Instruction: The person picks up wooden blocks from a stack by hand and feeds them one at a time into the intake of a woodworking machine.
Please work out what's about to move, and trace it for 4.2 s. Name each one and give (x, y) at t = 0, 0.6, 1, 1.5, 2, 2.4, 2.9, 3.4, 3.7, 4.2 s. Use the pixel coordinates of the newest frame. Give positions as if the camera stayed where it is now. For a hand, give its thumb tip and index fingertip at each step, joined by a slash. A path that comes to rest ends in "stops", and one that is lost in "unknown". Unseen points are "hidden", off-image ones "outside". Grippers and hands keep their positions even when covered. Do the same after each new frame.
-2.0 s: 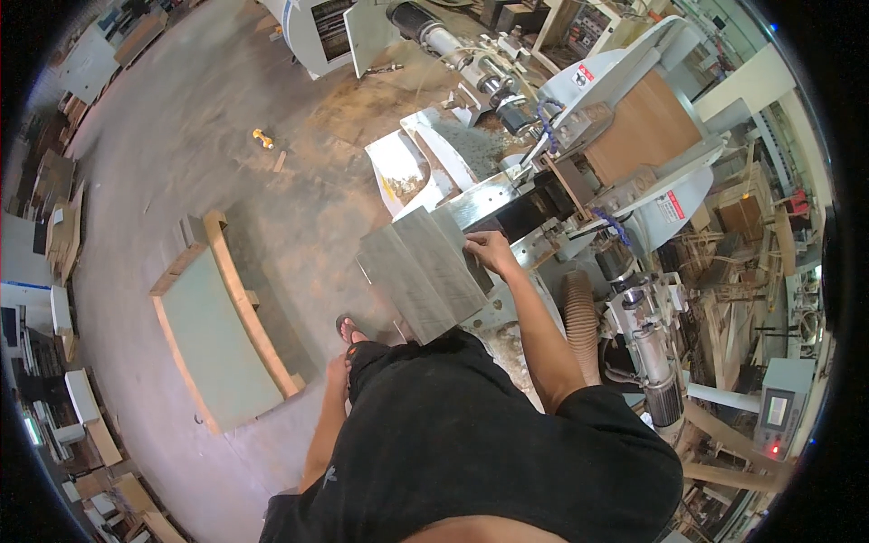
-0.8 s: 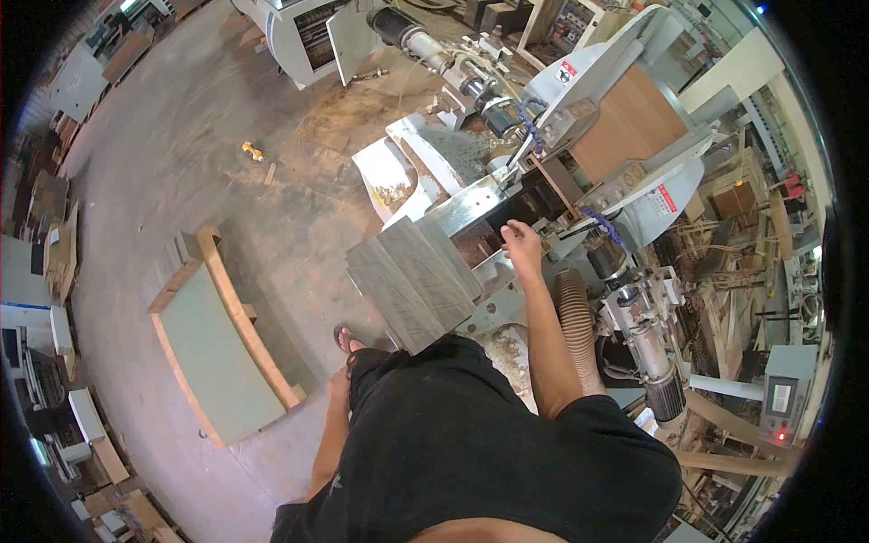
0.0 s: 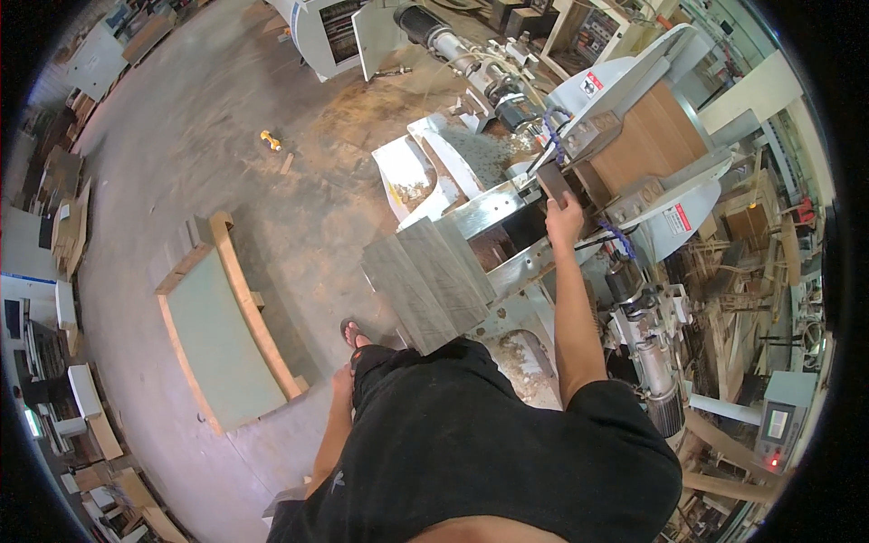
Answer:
grey wooden board: (555, 187) (514, 219) (472, 254) (466, 270) stops
bundle of grey wooden boards: (406, 295) (406, 295) (406, 295) (413, 293) (406, 307) (361, 298) (694, 109) (691, 92) (686, 102) (694, 110)
grey wooden board: hidden hidden hidden hidden hidden hidden (659, 228) (659, 228) (659, 228) (575, 206)
left hand: (349, 363)/(354, 373) (343, 358)/(348, 360) (374, 289)/(386, 289) (421, 292)/(415, 291) (413, 308)/(412, 311) (353, 299)/(369, 291) (709, 86)/(703, 99) (705, 83)/(704, 98) (709, 85)/(702, 98) (454, 51)/(460, 52)
right hand: (553, 197)/(566, 191) (525, 218)/(532, 213) (478, 252)/(481, 244) (462, 300)/(463, 292) (473, 332)/(478, 327) (472, 328)/(479, 322) (491, 337)/(487, 330) (497, 360)/(492, 353) (509, 353)/(504, 346) (545, 237)/(560, 222)

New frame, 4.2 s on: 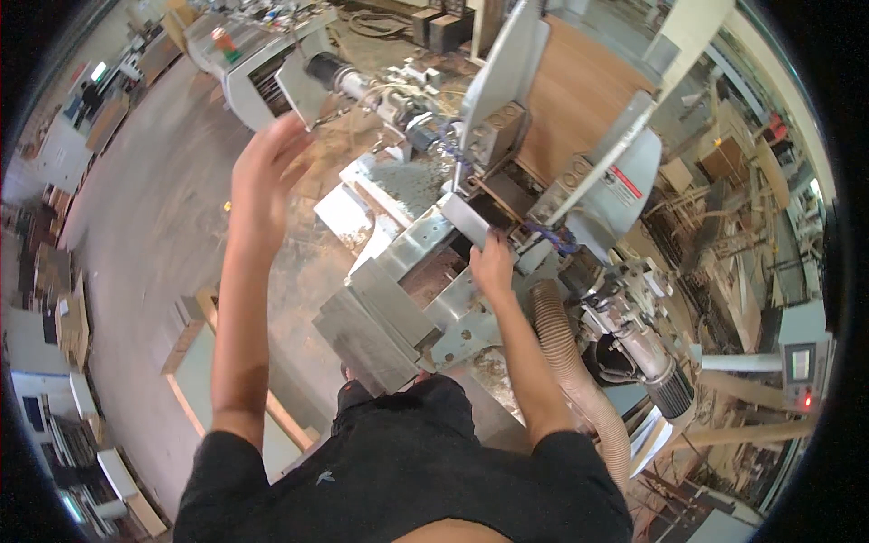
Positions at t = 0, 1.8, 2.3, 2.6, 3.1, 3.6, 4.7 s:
grey wooden board: (468, 221) (400, 309) stops
bundle of grey wooden boards: (367, 339) (372, 346) (409, 269) (612, 55) (594, 28) (612, 33) (612, 29)
grey wooden board: hidden hidden (536, 233) (536, 233) (536, 233) (536, 233) (384, 274)
left hand: (274, 128)/(296, 117) (381, 355)/(392, 357) (406, 278)/(428, 268) (628, 24)/(630, 44) outside/(605, 12) outside/(618, 14) (330, 367)/(346, 369)
right hand: (480, 249)/(494, 229) (412, 387)/(420, 367) (470, 352)/(481, 301) (516, 358)/(516, 337) (457, 372)/(461, 360) (466, 371)/(470, 358) (438, 262)/(431, 254)

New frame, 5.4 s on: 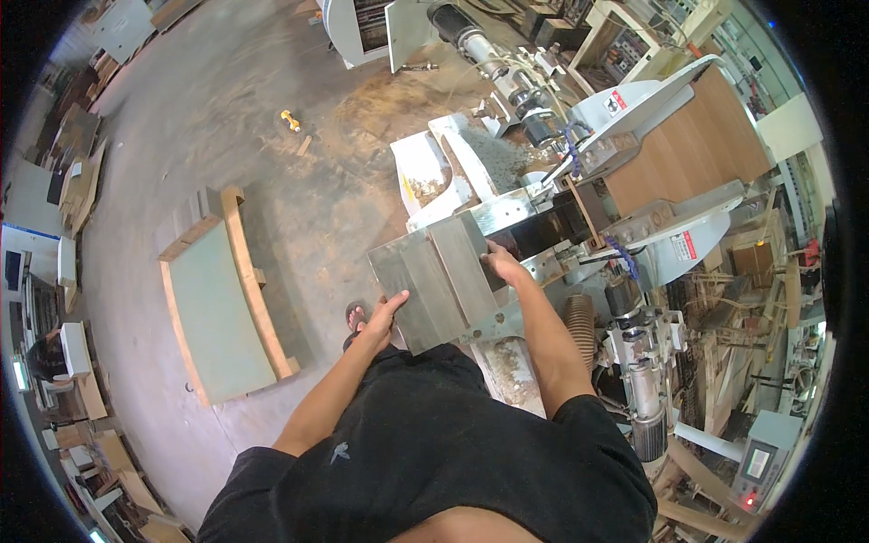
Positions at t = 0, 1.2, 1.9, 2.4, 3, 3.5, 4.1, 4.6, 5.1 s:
grey wooden board: hidden (552, 222) (527, 231) (454, 267) (453, 257) (464, 261) (461, 267) stops
grey wooden board: hidden hidden hidden hidden hidden hidden (516, 192) (547, 211) (510, 247)
left hand: (404, 293)/(405, 293) (396, 296)/(395, 295) (402, 296)/(394, 294) (399, 297)/(395, 297) (404, 295)/(398, 293) (419, 315)/(402, 301) (423, 329)/(402, 307) (411, 311)/(397, 300) (403, 302)/(393, 293)
right hand: (482, 257)/(480, 243) (488, 257)/(495, 250) (538, 235)/(543, 233) (464, 266)/(476, 251) (447, 283)/(472, 236) (457, 303)/(490, 253) (477, 270)/(501, 262) (551, 229)/(565, 222) (527, 244)/(527, 235)

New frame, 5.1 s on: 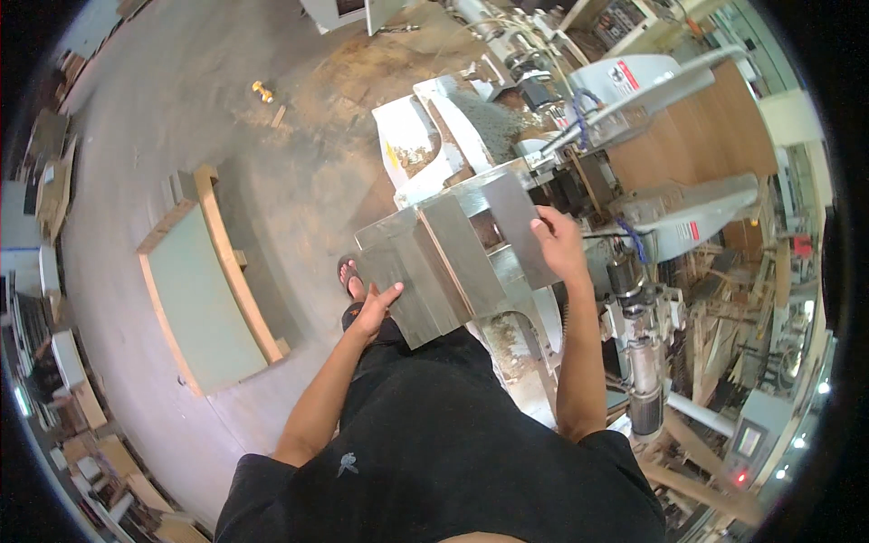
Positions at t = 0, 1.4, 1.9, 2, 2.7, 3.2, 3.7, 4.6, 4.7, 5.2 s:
grey wooden board: (520, 228) (465, 251) stops
grey wooden board: hidden hidden hidden hidden (552, 182) (485, 232) stops
right hand: (536, 224)/(535, 213) (531, 254)/(532, 247) (531, 243)/(535, 236) (533, 242)/(536, 235) (551, 203)/(568, 189) (483, 229)/(482, 221) (492, 251)/(499, 239) (495, 256)/(498, 244) (500, 254)/(503, 241) (535, 224)/(539, 212)

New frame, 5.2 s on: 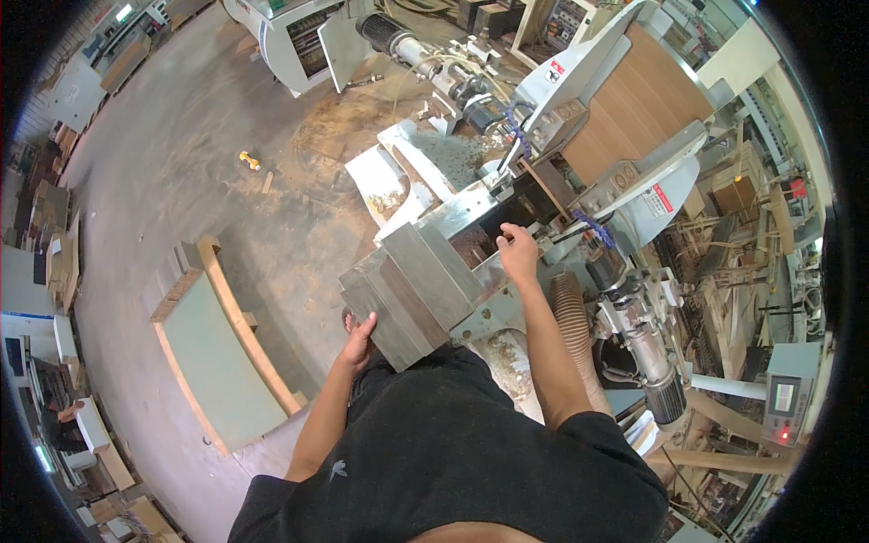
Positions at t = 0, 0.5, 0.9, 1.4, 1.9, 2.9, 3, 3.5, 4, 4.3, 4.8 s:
grey wooden board: hidden (531, 187) (505, 196) (459, 253) (451, 259) (452, 261) (452, 261) (452, 261) (452, 261) (452, 261) hidden
grey wooden board: hidden hidden hidden hidden hidden hidden hidden hidden (524, 194) (509, 197) (467, 233)
right hand: (501, 239)/(504, 227) (520, 210)/(525, 199) (518, 211)/(525, 203) (470, 242)/(471, 234) (453, 262)/(458, 251) (467, 245)/(470, 237) (517, 157)/(524, 147) (596, 91)/(626, 71) (514, 199)/(522, 188) (512, 223)/(534, 200) (482, 231)/(485, 229)

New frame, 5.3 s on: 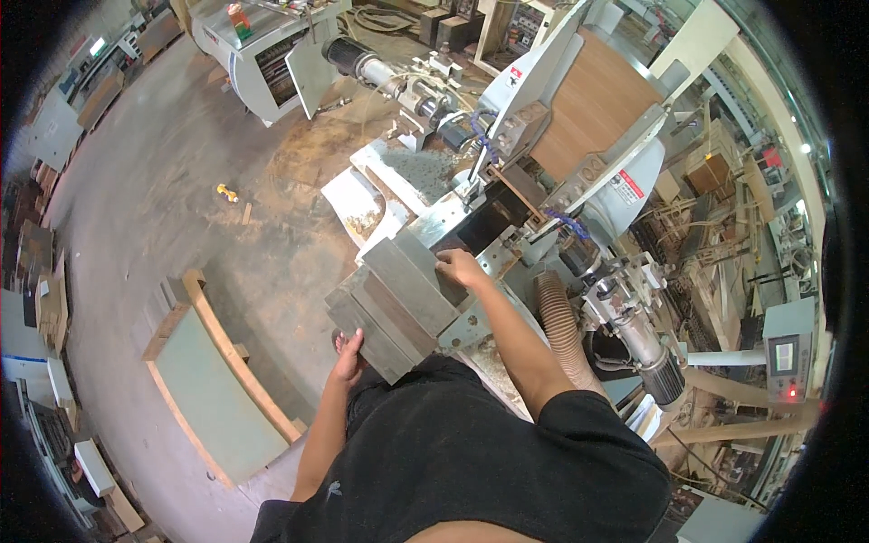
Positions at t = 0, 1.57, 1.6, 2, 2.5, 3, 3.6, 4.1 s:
grey wooden board: hidden hidden hidden (506, 199) (480, 204) (435, 260) (425, 270) (425, 270)
bundle of grey wooden boards: (369, 339) (368, 341) (368, 341) (368, 343) (371, 340) (368, 341) (303, 325) (609, 79)
left hand: (358, 332)/(363, 326) (353, 332)/(365, 329) (353, 332)/(364, 329) (356, 333)/(367, 330) (362, 331)/(365, 327) (358, 332)/(364, 327) (278, 320)/(293, 308) (608, 34)/(607, 49)
right hand: (436, 265)/(437, 262) (451, 273)/(453, 274) (451, 273)/(453, 274) (470, 242)/(479, 233) (493, 221)/(500, 211) (446, 248)/(446, 243) (471, 261)/(475, 257) (480, 347)/(484, 342)

